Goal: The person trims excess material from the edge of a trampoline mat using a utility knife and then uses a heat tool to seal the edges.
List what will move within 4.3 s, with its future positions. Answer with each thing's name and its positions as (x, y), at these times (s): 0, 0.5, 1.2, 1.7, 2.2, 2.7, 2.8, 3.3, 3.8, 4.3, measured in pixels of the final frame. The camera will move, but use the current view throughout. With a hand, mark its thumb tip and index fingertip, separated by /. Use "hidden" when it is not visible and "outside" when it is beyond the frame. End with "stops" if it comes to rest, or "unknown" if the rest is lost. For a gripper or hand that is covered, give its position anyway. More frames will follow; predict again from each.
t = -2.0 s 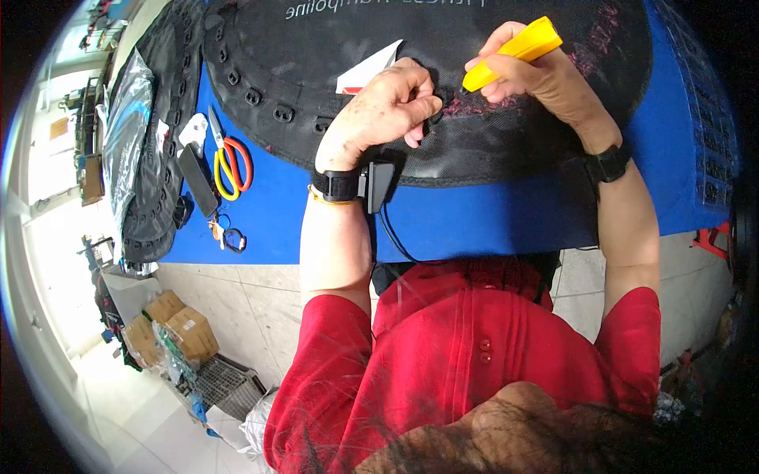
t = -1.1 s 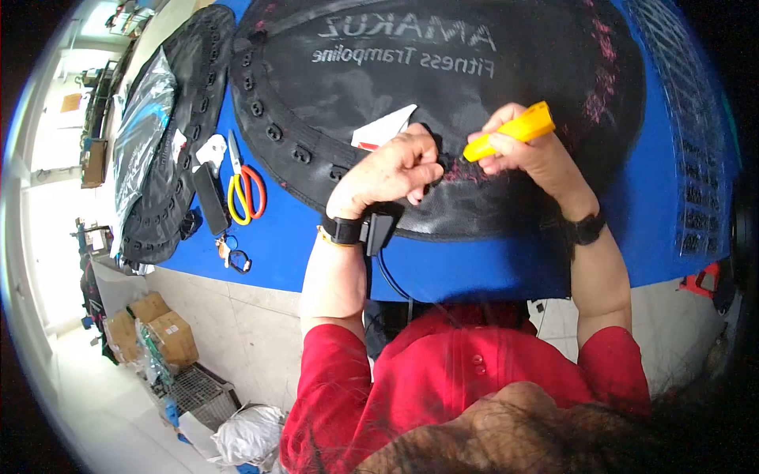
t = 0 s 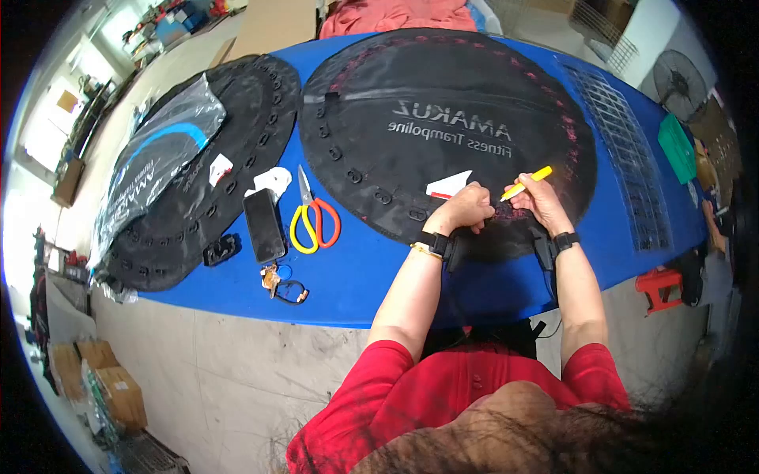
yellow utility knife: (527, 182) (531, 189) (554, 220) (559, 224) (557, 224) (556, 223) (555, 224) (549, 248) (537, 249) (535, 244)
left hand: (494, 210)/(480, 212) (493, 213)/(484, 214) (507, 229)/(493, 232) (506, 224)/(495, 230) (504, 225)/(501, 217) (502, 226)/(488, 231) stops
right hand: (524, 174)/(516, 181) (527, 180)/(516, 188) (550, 215)/(539, 213) (554, 220)/(547, 216) (551, 220)/(545, 217) (550, 220)/(544, 216) (550, 220)/(545, 216) (538, 250)/(541, 236) (524, 254)/(531, 238) (522, 247)/(535, 228)

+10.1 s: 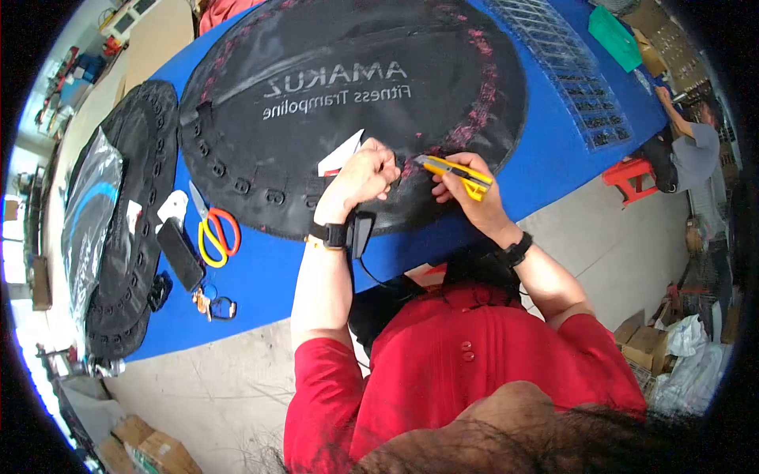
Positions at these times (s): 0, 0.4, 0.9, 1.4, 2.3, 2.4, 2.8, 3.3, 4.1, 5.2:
yellow utility knife: (457, 174) (448, 188) (438, 193) (435, 205) (439, 213) (441, 211) (440, 212) (440, 212) (446, 193) (440, 188)
right hand: (447, 177)/(446, 162) (435, 192)/(437, 172) (421, 199)/(432, 177) (420, 211)/(430, 186) (424, 221)/(431, 197) (425, 218)/(431, 195) (424, 219)/(432, 196) (425, 219)/(432, 196) (431, 199)/(439, 176) (426, 193)/(433, 170)

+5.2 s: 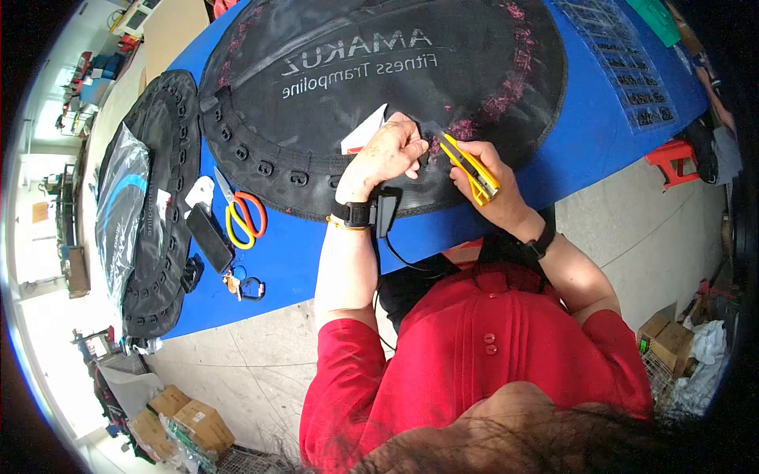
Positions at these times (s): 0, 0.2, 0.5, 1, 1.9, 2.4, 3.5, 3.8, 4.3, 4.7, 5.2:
yellow utility knife: (470, 167) (471, 167) (473, 172) (475, 167) (465, 183) (469, 189) (505, 168) (503, 172) (506, 159) (500, 116) (470, 95)
right hand: (454, 173)/(461, 147) (455, 174)/(462, 148) (457, 176)/(463, 153) (459, 171)/(465, 150) (448, 186)/(459, 161) (452, 192)/(462, 169) (490, 172)/(498, 148) (487, 175)/(493, 152) (491, 159)/(489, 144) (472, 126)/(474, 123) (456, 100)/(446, 105)

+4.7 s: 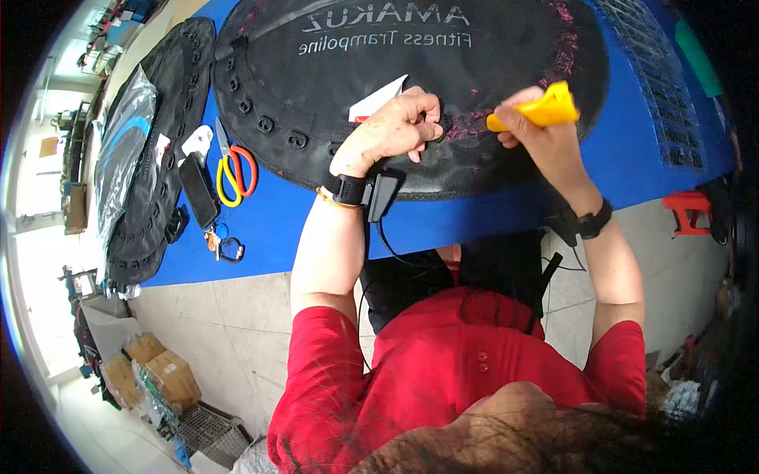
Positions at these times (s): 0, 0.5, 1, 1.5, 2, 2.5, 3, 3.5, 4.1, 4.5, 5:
yellow utility knife: (534, 111) (503, 81) (505, 87) (505, 94) (498, 98) (494, 97) (506, 81) (506, 79) (486, 71) (484, 75) (478, 79)
right hand: (500, 114)/(502, 113) (487, 83)/(475, 87) (496, 95)/(477, 90) (486, 112)/(477, 103) (480, 121)/(473, 110) (473, 123)/(468, 109) (483, 97)/(481, 90) (484, 95)/(477, 87) (471, 89)/(466, 90) (467, 94)/(463, 93) (460, 102)/(458, 99)

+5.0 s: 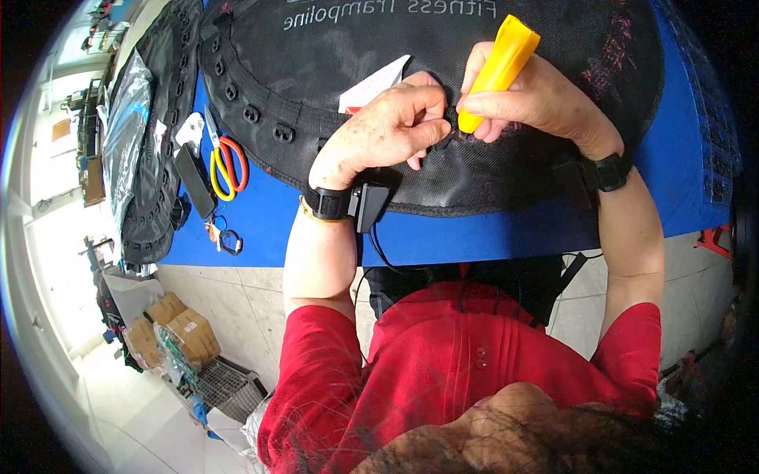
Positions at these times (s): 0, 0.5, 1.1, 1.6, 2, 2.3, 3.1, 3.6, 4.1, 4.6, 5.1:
yellow utility knife: (498, 72) (519, 46) (518, 50) (507, 70) (499, 78) (502, 73) (508, 61) (523, 50) (499, 78) (498, 72) (509, 56)
left hand: (449, 130)/(426, 132) (448, 132)/(425, 133) (452, 132)/(432, 135) (450, 131)/(429, 132) (451, 132)/(427, 132) (450, 130)/(426, 132) (447, 131)/(427, 132) (444, 130)/(424, 132) (445, 122)/(437, 121) (447, 124)/(436, 125) (446, 137)/(422, 131)
right hand: (470, 105)/(470, 95) (488, 76)/(486, 62) (486, 72)/(485, 63) (480, 102)/(479, 92) (472, 113)/(469, 101) (474, 109)/(475, 99) (480, 93)/(479, 82) (494, 75)/(489, 61) (471, 112)/(468, 99) (469, 107)/(469, 95) (478, 85)/(479, 73)

